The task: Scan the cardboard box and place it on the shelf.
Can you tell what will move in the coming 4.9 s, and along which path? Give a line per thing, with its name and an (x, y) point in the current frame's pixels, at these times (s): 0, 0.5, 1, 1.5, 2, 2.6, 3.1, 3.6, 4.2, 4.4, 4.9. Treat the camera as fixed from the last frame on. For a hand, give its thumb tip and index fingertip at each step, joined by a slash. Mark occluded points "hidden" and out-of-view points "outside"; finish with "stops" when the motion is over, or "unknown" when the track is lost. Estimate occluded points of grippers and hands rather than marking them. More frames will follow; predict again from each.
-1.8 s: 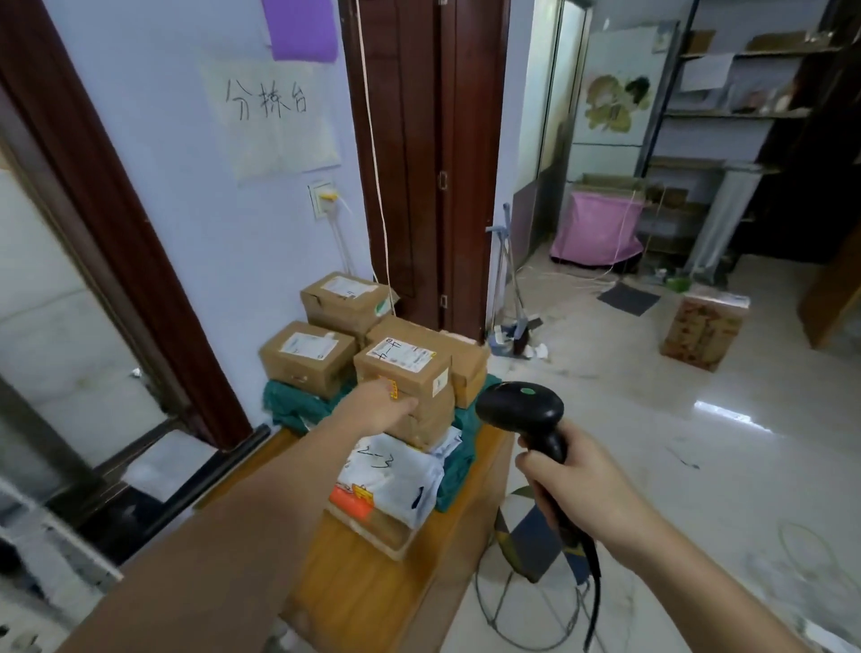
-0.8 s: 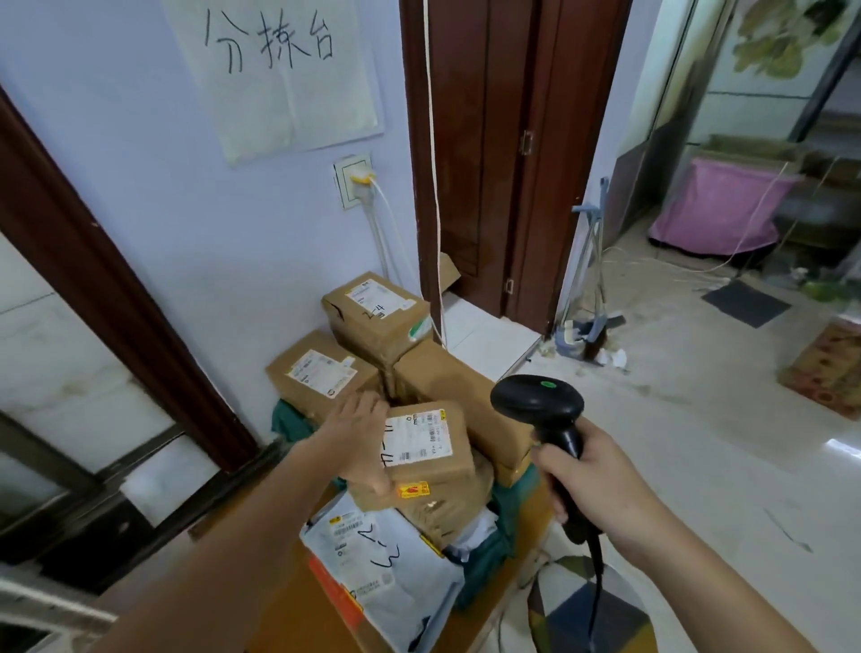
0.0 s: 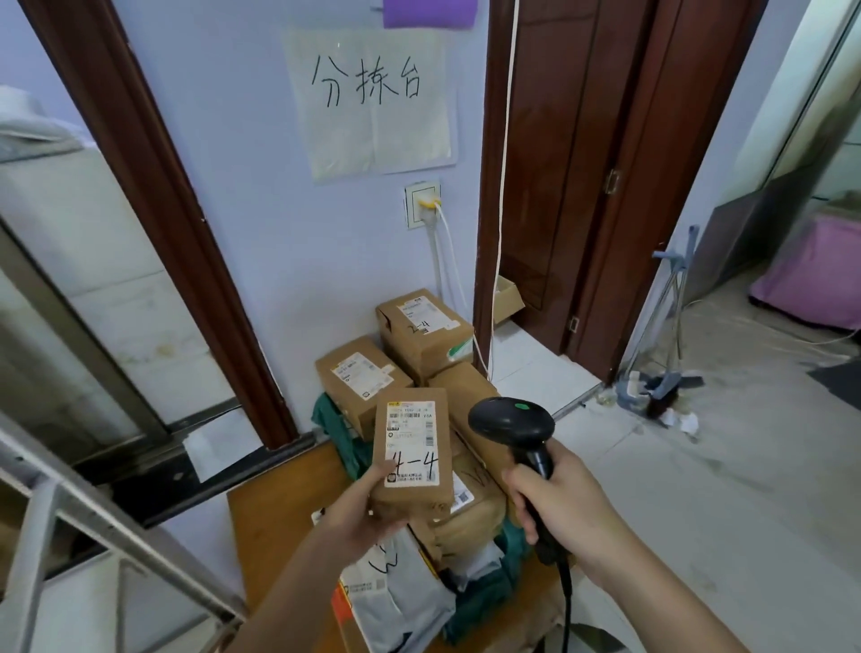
black barcode scanner: (517, 431) (470, 420) (464, 433) (449, 438) (438, 449) outside hidden hidden hidden hidden hidden
cardboard box marked 4-4: (412, 451) (418, 418) (411, 429) (396, 436) (392, 448) outside outside hidden hidden hidden hidden
left hand: (403, 468)/(402, 473) (422, 462)/(394, 431) (419, 473)/(391, 442) (409, 482)/(372, 449) (406, 497)/(372, 457) outside outside unknown
right hand: (508, 476)/(514, 490) (458, 471)/(463, 482) (455, 483)/(455, 480) (437, 491)/(443, 497) (427, 503)/(428, 509) outside unknown

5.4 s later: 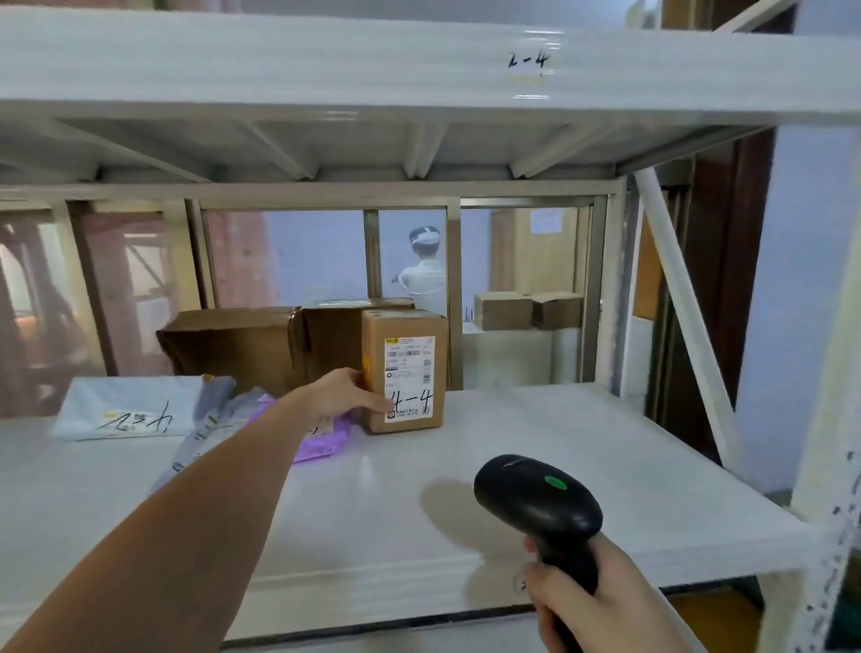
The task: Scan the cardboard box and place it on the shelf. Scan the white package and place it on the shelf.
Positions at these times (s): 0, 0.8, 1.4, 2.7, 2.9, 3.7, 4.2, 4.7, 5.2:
black barcode scanner: (545, 509) (530, 556) outside outside outside outside outside outside outside
cardboard box marked 4-4: (405, 369) (382, 367) stops
left hand: (390, 414)/(386, 394) (366, 429)/(321, 398) (539, 603)/(498, 498) outside outside outside outside outside outside
right hand: (524, 572)/(520, 553) (508, 626)/(504, 616) outside outside outside outside outside outside outside

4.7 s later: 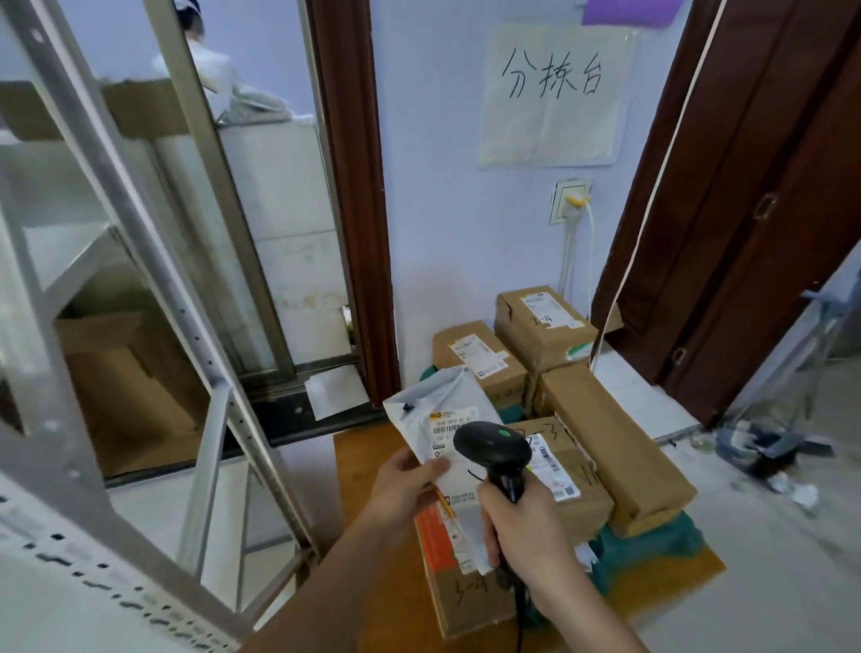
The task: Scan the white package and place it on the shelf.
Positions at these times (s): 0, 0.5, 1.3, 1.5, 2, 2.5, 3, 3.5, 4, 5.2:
black barcode scanner: (495, 454) (477, 463) (491, 584) outside hidden hidden hidden hidden hidden hidden
white plastic mailer package: (451, 451) (441, 452) (412, 595) outside hidden hidden hidden hidden hidden hidden
left hand: (447, 466)/(440, 452) (437, 468)/(430, 451) (392, 588)/(387, 563) outside outside unknown
right hand: (485, 494)/(486, 505) (464, 503)/(468, 506) (487, 638)/(486, 631) outside unknown

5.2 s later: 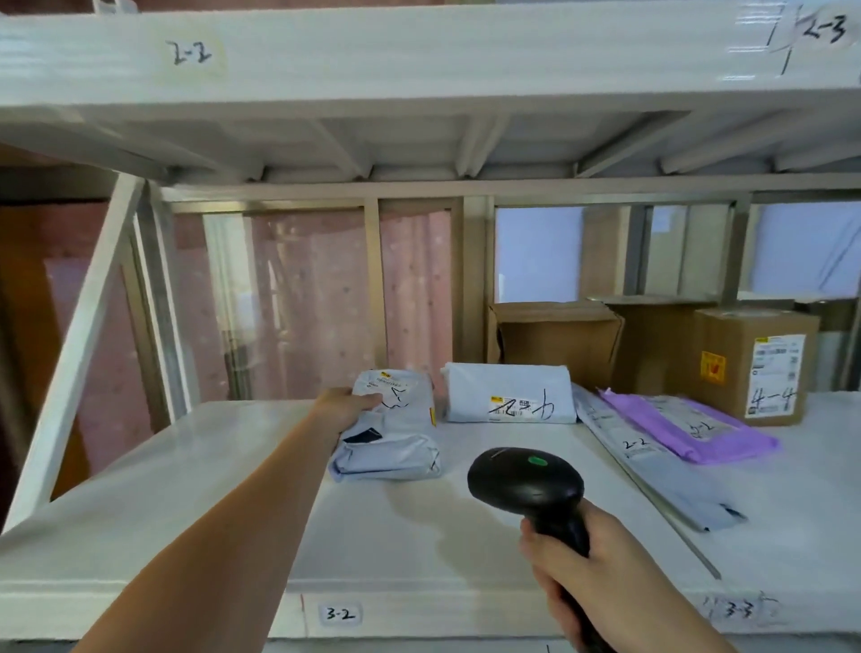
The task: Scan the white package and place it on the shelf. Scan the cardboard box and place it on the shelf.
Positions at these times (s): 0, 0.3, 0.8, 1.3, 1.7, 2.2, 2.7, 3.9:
black barcode scanner: (533, 491) (534, 488) (686, 524) hidden hidden hidden outside outside
left hand: (381, 400)/(371, 408) (381, 393)/(355, 379) (544, 401)/(515, 379) outside outside outside outside outside
right hand: (518, 539)/(528, 544) (526, 535)/(533, 541) (675, 587)/(682, 596) unknown

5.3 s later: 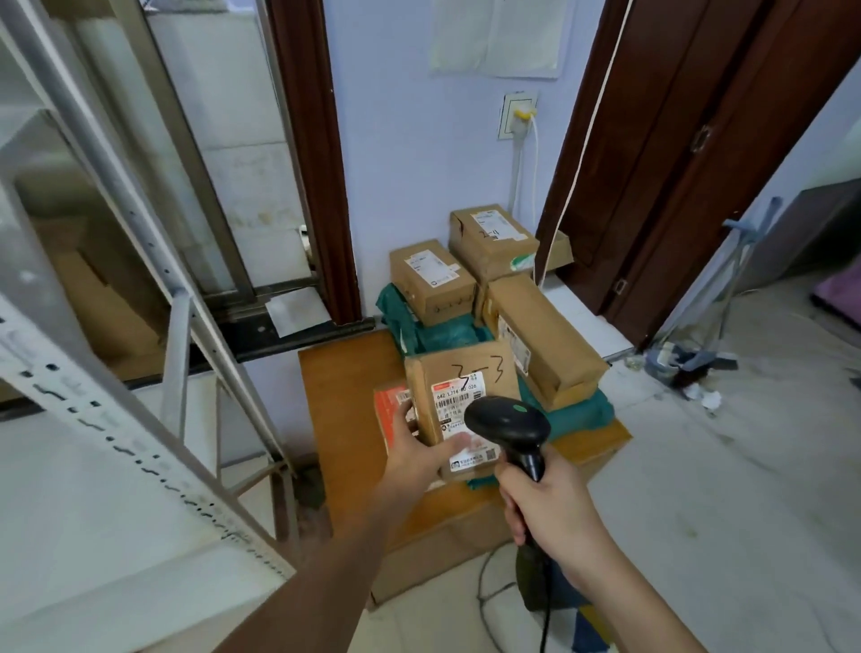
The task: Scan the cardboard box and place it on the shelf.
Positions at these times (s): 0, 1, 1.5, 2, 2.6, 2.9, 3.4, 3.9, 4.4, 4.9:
black barcode scanner: (511, 431) outside hidden hidden hidden hidden hidden hidden hidden hidden
cardboard box marked 3-3: (463, 408) outside outside hidden hidden outside outside outside outside outside
left hand: (469, 442)/(415, 397) outside outside unknown
right hand: (499, 473)/(506, 475) outside unknown

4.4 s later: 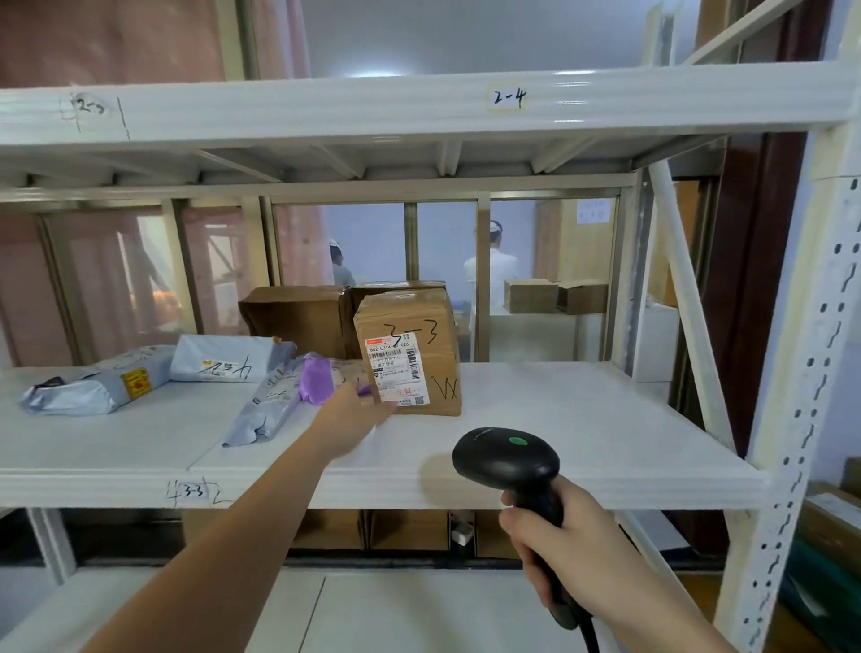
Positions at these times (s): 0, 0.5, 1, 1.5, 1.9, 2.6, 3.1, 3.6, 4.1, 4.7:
black barcode scanner: (513, 469) (552, 565) hidden hidden outside outside outside outside outside outside
left hand: (395, 407)/(377, 393) (521, 442)/(502, 422) outside outside outside unknown
right hand: (506, 513)/(507, 510) (537, 628)/(543, 634) unknown

